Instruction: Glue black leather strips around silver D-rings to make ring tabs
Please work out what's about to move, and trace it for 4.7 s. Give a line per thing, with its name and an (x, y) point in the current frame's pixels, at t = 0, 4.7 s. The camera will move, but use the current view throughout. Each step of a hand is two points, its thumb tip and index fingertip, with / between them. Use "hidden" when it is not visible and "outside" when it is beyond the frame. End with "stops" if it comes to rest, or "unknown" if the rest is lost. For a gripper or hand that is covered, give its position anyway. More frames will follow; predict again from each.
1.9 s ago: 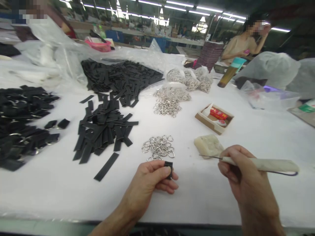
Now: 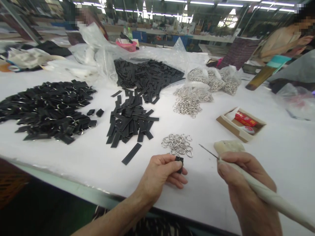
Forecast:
awl with white wrapped handle: (258, 188) (198, 186)
left hand: (184, 162)/(185, 169) (101, 139)/(105, 137)
right hand: (219, 164)/(223, 160) (185, 171)/(181, 170)

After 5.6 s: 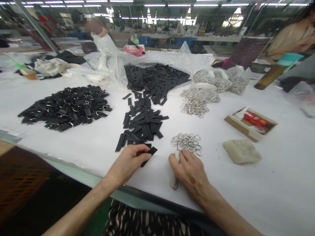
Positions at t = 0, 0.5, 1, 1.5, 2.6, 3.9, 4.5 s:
awl with white wrapped handle: (175, 168) (210, 162) (207, 162) (207, 160) (198, 177) (194, 167) (194, 164)
black leather strip: (149, 156) (171, 161) (180, 159) (180, 159) (176, 157) stops
silver D-ring: hidden (189, 154) (187, 155) (183, 156) (179, 161) (178, 163) hidden
left hand: (151, 155)/(152, 159) (175, 159)/(177, 158) (180, 162)/(188, 165) (181, 159)/(185, 152) (179, 155)/(181, 157) (178, 160)/(184, 161) (181, 160)/(185, 162)
right hand: (180, 158)/(172, 159) (194, 150)/(196, 150) (192, 151)/(196, 150) (193, 150)/(195, 154) (186, 163)/(186, 161) (182, 159)/(184, 159) (182, 157)/(186, 158)

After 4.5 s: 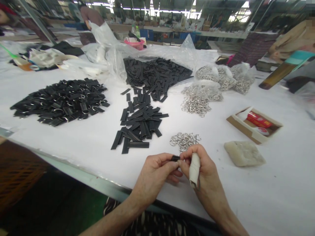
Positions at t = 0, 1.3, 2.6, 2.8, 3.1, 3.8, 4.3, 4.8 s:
awl with white wrapped handle: (194, 167) (297, 188) outside outside (262, 172) (242, 163) (282, 171) (251, 189)
black leather strip: (176, 159) (181, 162) (198, 164) (196, 163) (195, 163) (196, 168) (191, 168) (181, 164)
left hand: (180, 162)/(185, 164) (186, 161)/(188, 167) (201, 164)/(204, 169) (200, 164)/(203, 168) (200, 164)/(203, 167) (200, 168)/(204, 177) (197, 167)/(198, 176) (185, 163)/(189, 170)
right hand: (182, 159)/(186, 160) (262, 162)/(252, 162) (287, 156)/(289, 169) (272, 161)/(274, 175) (231, 155)/(234, 171) (216, 153)/(222, 167) (246, 152)/(246, 163) (217, 166)/(223, 164)

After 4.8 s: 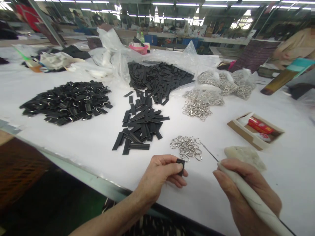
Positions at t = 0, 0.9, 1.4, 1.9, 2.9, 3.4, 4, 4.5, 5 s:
awl with white wrapped handle: (249, 194) (194, 184) (182, 174) (186, 173) (204, 174) (205, 177) (205, 182) (201, 188) (200, 187)
black leather strip: (139, 146) (139, 146) (139, 146) (148, 146) (174, 175) (178, 180) (179, 173) (176, 169) (175, 164)
silver D-ring: hidden hidden hidden hidden (187, 164) (188, 171) (186, 159) (182, 154) (177, 162)
left hand: (184, 166)/(188, 174) (91, 118)/(85, 111) (133, 152)/(143, 147) (133, 151)/(144, 149) (179, 175)/(182, 182) (180, 181)/(185, 186) (185, 169)/(190, 159) (181, 165)/(181, 151) (180, 164)/(181, 153)
right hand: (216, 170)/(221, 169) (191, 174)/(187, 167) (187, 165)/(180, 166) (196, 171)/(182, 168) (194, 165)/(192, 165) (191, 167)/(191, 169) (193, 167)/(194, 164) (191, 175)/(187, 174) (191, 171)/(186, 168)

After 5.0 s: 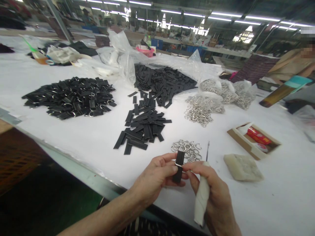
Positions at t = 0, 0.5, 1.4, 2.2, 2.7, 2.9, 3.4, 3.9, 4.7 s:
awl with white wrapped handle: (202, 192) (199, 195) (201, 179) (202, 179) (200, 181) (199, 181) (200, 181) (201, 184) hidden
left hand: (182, 167)/(183, 156) (182, 166)/(183, 156) (186, 169)/(190, 173) (184, 170)/(188, 175) (182, 170)/(188, 175) (182, 169)/(186, 174) (184, 170)/(186, 176) (182, 168)/(185, 174) (187, 163)/(187, 171)
right hand: (192, 176)/(189, 172) (188, 178)/(186, 176) (187, 167)/(193, 168) (187, 169)/(192, 168) (185, 167)/(191, 170) (186, 167)/(191, 170) (186, 167)/(190, 171) (189, 168)/(192, 170) unknown

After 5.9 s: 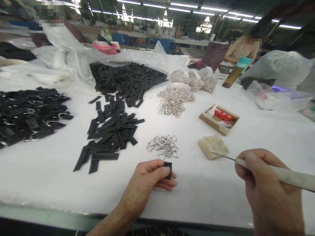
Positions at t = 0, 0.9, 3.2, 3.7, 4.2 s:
awl with white wrapped handle: hidden (207, 164) hidden (169, 191) (165, 183)
left hand: (170, 168)/(174, 176) (169, 173)/(173, 177) (37, 142)/(29, 137) (103, 162)/(112, 157) (104, 159)/(110, 161)

